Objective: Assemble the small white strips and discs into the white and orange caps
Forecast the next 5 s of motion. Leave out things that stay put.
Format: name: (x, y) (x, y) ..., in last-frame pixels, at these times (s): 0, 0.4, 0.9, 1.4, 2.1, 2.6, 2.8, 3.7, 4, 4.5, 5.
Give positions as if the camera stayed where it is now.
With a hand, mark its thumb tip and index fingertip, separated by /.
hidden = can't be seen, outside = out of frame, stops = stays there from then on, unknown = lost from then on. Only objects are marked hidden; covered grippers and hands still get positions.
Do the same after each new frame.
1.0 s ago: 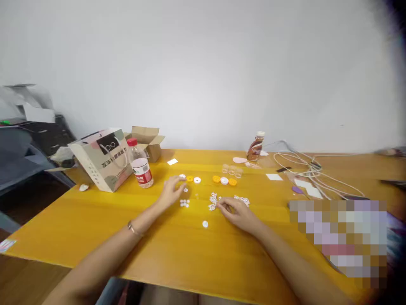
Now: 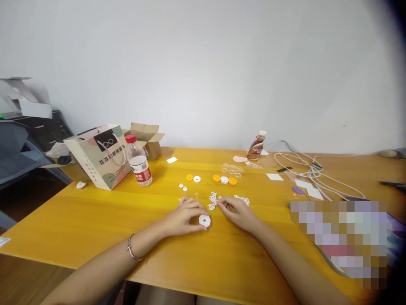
white round cap: (205, 220) (206, 223) (205, 222) (205, 222) (206, 222) (205, 222) (207, 222) (207, 221) (205, 212) (206, 208) (207, 206)
small white disc: (185, 189) (185, 189) (185, 189) (185, 189) (185, 189) (185, 189) (185, 189) (185, 189) (185, 189) (188, 191) (192, 194)
left hand: (207, 230)/(211, 217) (204, 220)/(207, 210) (194, 194)/(195, 194) (196, 193)/(196, 195) (205, 222)/(206, 222) (205, 219)/(207, 219) (207, 222)/(206, 221) (205, 222)/(204, 220) (199, 203)/(201, 201) (188, 189)/(189, 190) (191, 194)/(193, 193)
right hand: (220, 204)/(219, 209) (220, 206)/(218, 211) (216, 218)/(213, 219) (212, 225)/(209, 216) (208, 228)/(207, 222) (208, 227)/(208, 222) (208, 227)/(208, 223) (207, 227)/(204, 220) (206, 219)/(205, 209) (206, 214)/(206, 203) (207, 212)/(207, 202)

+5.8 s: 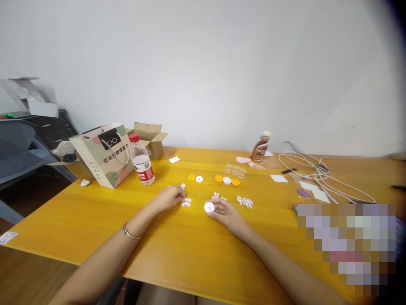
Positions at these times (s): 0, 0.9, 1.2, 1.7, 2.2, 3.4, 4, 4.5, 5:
tiny white disc: (184, 200) (206, 205) (207, 205) hidden hidden hidden hidden hidden hidden
tiny white disc: hidden hidden hidden hidden (184, 201) (205, 199) (211, 202) stops
left hand: (185, 198)/(185, 200) (205, 205)/(208, 204) (208, 205)/(207, 205) (207, 206)/(206, 204) (185, 203)/(185, 200) (206, 199)/(208, 195) (211, 202)/(212, 200) stops

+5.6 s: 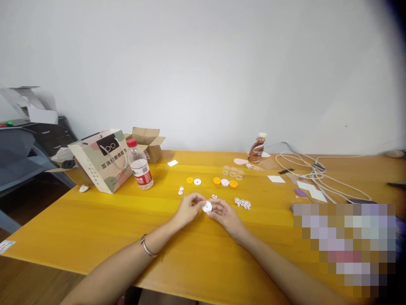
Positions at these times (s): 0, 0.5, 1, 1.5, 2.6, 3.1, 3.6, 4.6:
orange round cap: (216, 180) (216, 180) (213, 180) (203, 194) (209, 203) (207, 205) (205, 214) (207, 226)
left hand: (206, 201)/(206, 202) (207, 187)/(209, 183) (213, 183)/(212, 173) (200, 193)/(203, 190) (212, 203)/(211, 204) (212, 210)/(212, 203) (207, 220)/(208, 213) (211, 211)/(208, 211)
right hand: (208, 213)/(209, 203) (208, 214)/(208, 204) (208, 214)/(209, 205) (211, 206)/(214, 198) (211, 212)/(210, 205) (212, 212)/(212, 203) (214, 218)/(215, 199) (227, 205)/(225, 208)

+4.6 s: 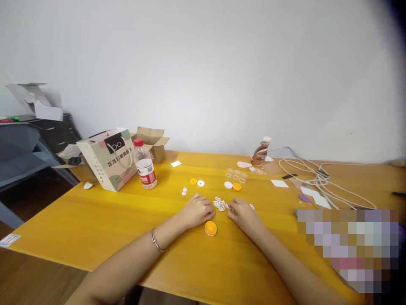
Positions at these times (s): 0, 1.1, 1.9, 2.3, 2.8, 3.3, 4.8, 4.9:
small white patterned strip: (227, 207) (217, 206) (216, 204) (217, 204) hidden hidden hidden hidden
left hand: (215, 213)/(212, 213) (215, 203)/(214, 200) (214, 202)/(213, 200) (216, 203)/(216, 200) (218, 205)/(219, 202) (214, 208)/(221, 204) (215, 204)/(216, 199) (216, 205)/(217, 200)
right hand: (230, 208)/(228, 211) (219, 205)/(216, 205) (217, 207)/(216, 206) (217, 207)/(215, 206) (221, 205)/(219, 205) (225, 201)/(223, 196) (221, 204)/(220, 198) (220, 205)/(218, 199)

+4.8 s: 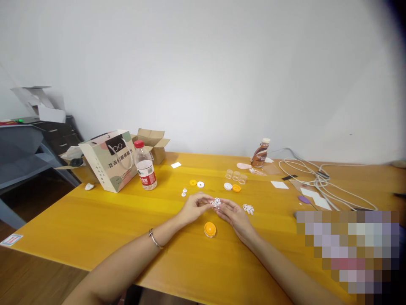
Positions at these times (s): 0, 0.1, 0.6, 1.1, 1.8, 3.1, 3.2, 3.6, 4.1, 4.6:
orange round cap: (210, 229) (210, 229) (210, 229) (210, 229) (210, 229) (211, 230) (211, 228) (215, 223) (216, 218) (217, 213)
small white patterned strip: (216, 202) (216, 204) (215, 204) (215, 204) (212, 204) (212, 225) (212, 223) (217, 220) (217, 214) (214, 207)
clear plastic dome cover: (229, 175) (229, 175) (229, 175) (229, 175) (229, 175) (229, 175) (229, 175) (229, 175) (227, 174) (214, 204)
left hand: (214, 205)/(215, 200) (215, 206)/(216, 201) (214, 205)/(217, 202) (213, 204)/(216, 200) (213, 203)/(211, 202) (211, 225)/(211, 225) (212, 227)/(211, 225) (226, 178)/(227, 170) (225, 173)/(227, 169) (213, 205)/(214, 199)
right hand: (220, 205)/(219, 199) (219, 206)/(218, 200) (219, 205)/(218, 202) (217, 208)/(218, 203) (216, 211)/(218, 204) (210, 235)/(213, 227) (211, 235)/(212, 227) (215, 230)/(214, 219) (214, 226)/(214, 216) (213, 216)/(209, 208)

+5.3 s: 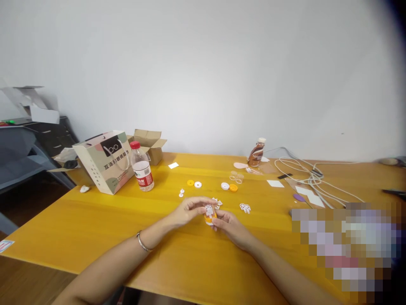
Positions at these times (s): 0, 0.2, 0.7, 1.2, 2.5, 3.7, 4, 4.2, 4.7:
left hand: (208, 209)/(215, 203) (209, 208)/(212, 201) (208, 206)/(205, 203) (210, 209)/(210, 197) (204, 214)/(214, 206) (206, 216)/(215, 204) (205, 212)/(212, 212) (204, 210)/(209, 197) (206, 210)/(210, 200)
right hand: (212, 218)/(208, 221) (210, 217)/(206, 218) (209, 216)/(206, 213) (209, 216)/(206, 214) (209, 217)/(202, 206) (210, 217)/(202, 210) (212, 216)/(205, 219) (211, 217)/(204, 209) (211, 216)/(204, 208)

